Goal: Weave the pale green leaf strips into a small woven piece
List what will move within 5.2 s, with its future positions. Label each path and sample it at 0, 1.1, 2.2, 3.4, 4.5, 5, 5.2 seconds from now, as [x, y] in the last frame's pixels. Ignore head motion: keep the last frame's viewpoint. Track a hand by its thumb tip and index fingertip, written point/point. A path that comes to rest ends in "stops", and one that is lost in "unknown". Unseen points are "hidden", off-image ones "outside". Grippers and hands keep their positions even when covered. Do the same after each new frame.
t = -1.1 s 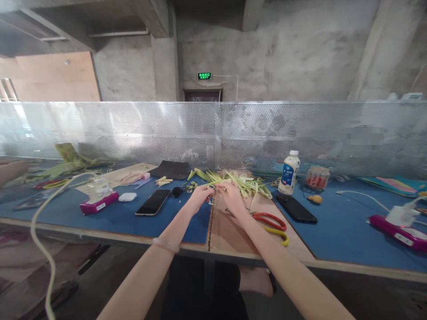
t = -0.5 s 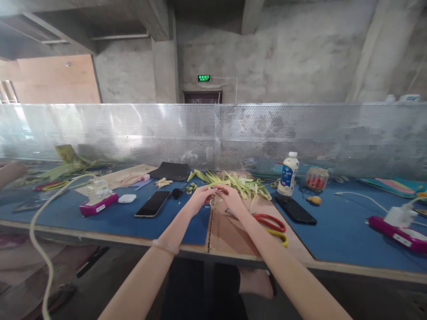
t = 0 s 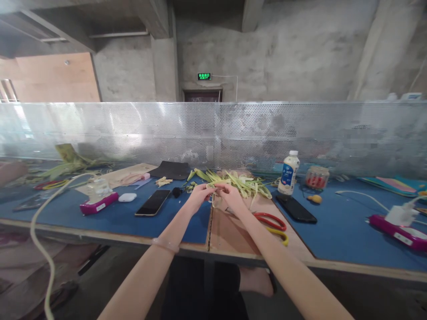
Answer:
left hand: [216, 190]/[211, 193] [212, 187]/[208, 190] [212, 190]/[208, 191] [207, 184]/[204, 186] [212, 188]/[208, 192] [214, 191]/[211, 195] [214, 193]/[211, 196]
right hand: [219, 191]/[214, 186] [224, 194]/[222, 183] [227, 183]/[224, 179] [221, 203]/[220, 204] [225, 185]/[223, 177] [220, 190]/[218, 192] [219, 192]/[218, 193]

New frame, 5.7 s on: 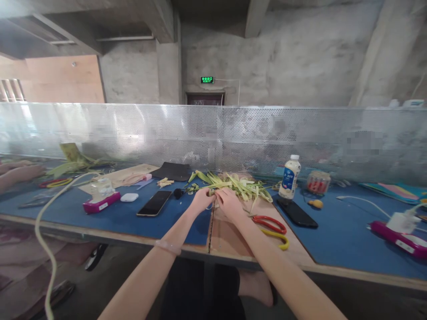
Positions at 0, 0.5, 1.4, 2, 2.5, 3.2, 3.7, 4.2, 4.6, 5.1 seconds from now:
left hand: [214, 197]/[210, 199] [219, 201]/[220, 200] [221, 202]/[226, 198] [214, 195]/[210, 198] [211, 195]/[208, 198] [213, 197]/[209, 199] [217, 200]/[214, 202] [216, 196]/[213, 199] stops

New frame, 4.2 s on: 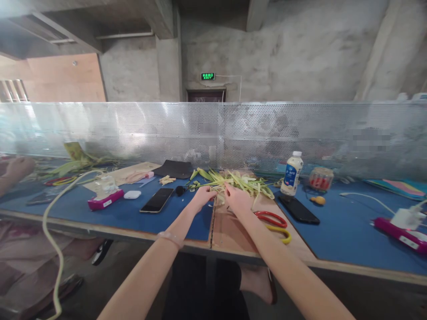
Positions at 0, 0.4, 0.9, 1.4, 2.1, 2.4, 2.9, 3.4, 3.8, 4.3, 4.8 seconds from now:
pale green leaf-strip weaving: [220, 190] [219, 190] [217, 191] [216, 191] [219, 195] [222, 197] [224, 198] [226, 195] [225, 194] [222, 188] [221, 188]
left hand: [217, 193]/[214, 196] [217, 192]/[213, 195] [215, 193]/[212, 196] [216, 195]/[213, 196] [221, 200]/[222, 199] [223, 200]/[224, 199] [225, 202]/[227, 199] [228, 207]/[230, 203] [226, 201]/[226, 189] [223, 192]/[224, 188] [223, 195]/[223, 186]
right hand: [227, 190]/[225, 183] [224, 192]/[222, 186] [219, 196]/[217, 193] [220, 192]/[216, 191] [220, 187]/[214, 184] [220, 188]/[215, 186] [222, 192]/[218, 187] [230, 186]/[232, 179] [231, 186]/[230, 182] [229, 181]/[226, 189] [226, 185]/[224, 190]

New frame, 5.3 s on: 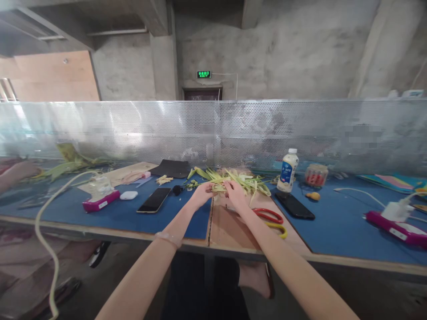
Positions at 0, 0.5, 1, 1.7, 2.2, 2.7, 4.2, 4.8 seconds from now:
left hand: [219, 195]/[220, 187] [220, 198]/[219, 181] [221, 204]/[221, 180] [216, 200]/[219, 178] [206, 197]/[211, 177] [198, 203]/[207, 178] [214, 177]/[215, 174] [216, 183]/[216, 179]
right hand: [225, 181]/[223, 187] [230, 181]/[228, 183] [234, 180]/[231, 184] [234, 182]/[232, 181] [232, 184]/[229, 183] [231, 185]/[227, 188] [230, 183]/[230, 186] [215, 194]/[216, 190]

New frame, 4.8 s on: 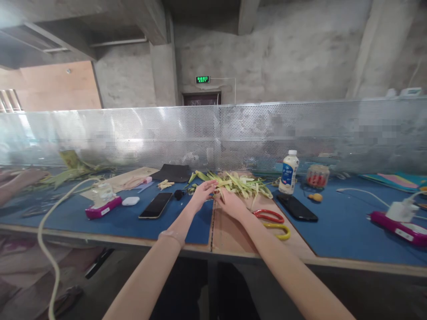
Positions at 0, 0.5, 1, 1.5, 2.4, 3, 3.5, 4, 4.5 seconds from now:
left hand: [217, 186]/[217, 182] [216, 186]/[218, 184] [221, 195]/[219, 193] [221, 193]/[220, 193] [216, 189]/[221, 187] [217, 189]/[221, 185] [217, 188]/[221, 186] [217, 192]/[224, 190] [216, 189]/[220, 189]
right hand: [217, 197]/[218, 193] [219, 192]/[217, 193] [224, 190]/[224, 195] [223, 190]/[222, 193] [224, 187]/[223, 189] [227, 184]/[226, 187] [227, 184]/[226, 187] [227, 187]/[227, 189] [227, 190]/[227, 188]

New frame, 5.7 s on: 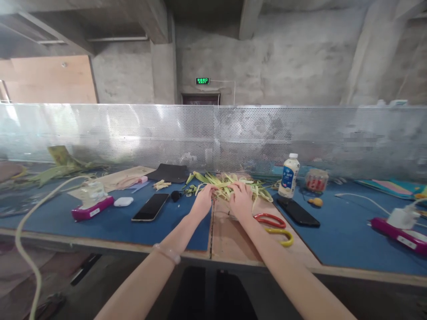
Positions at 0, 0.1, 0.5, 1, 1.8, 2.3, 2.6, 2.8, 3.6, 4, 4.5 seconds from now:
right hand: [235, 194]/[229, 187] [230, 197]/[224, 191] [222, 195]/[220, 195] [225, 194]/[224, 195] [227, 194]/[225, 190] [224, 196]/[222, 198] [225, 195]/[222, 199] [225, 194]/[222, 198] [224, 196]/[222, 200] [223, 196]/[221, 197] [223, 195]/[222, 196]

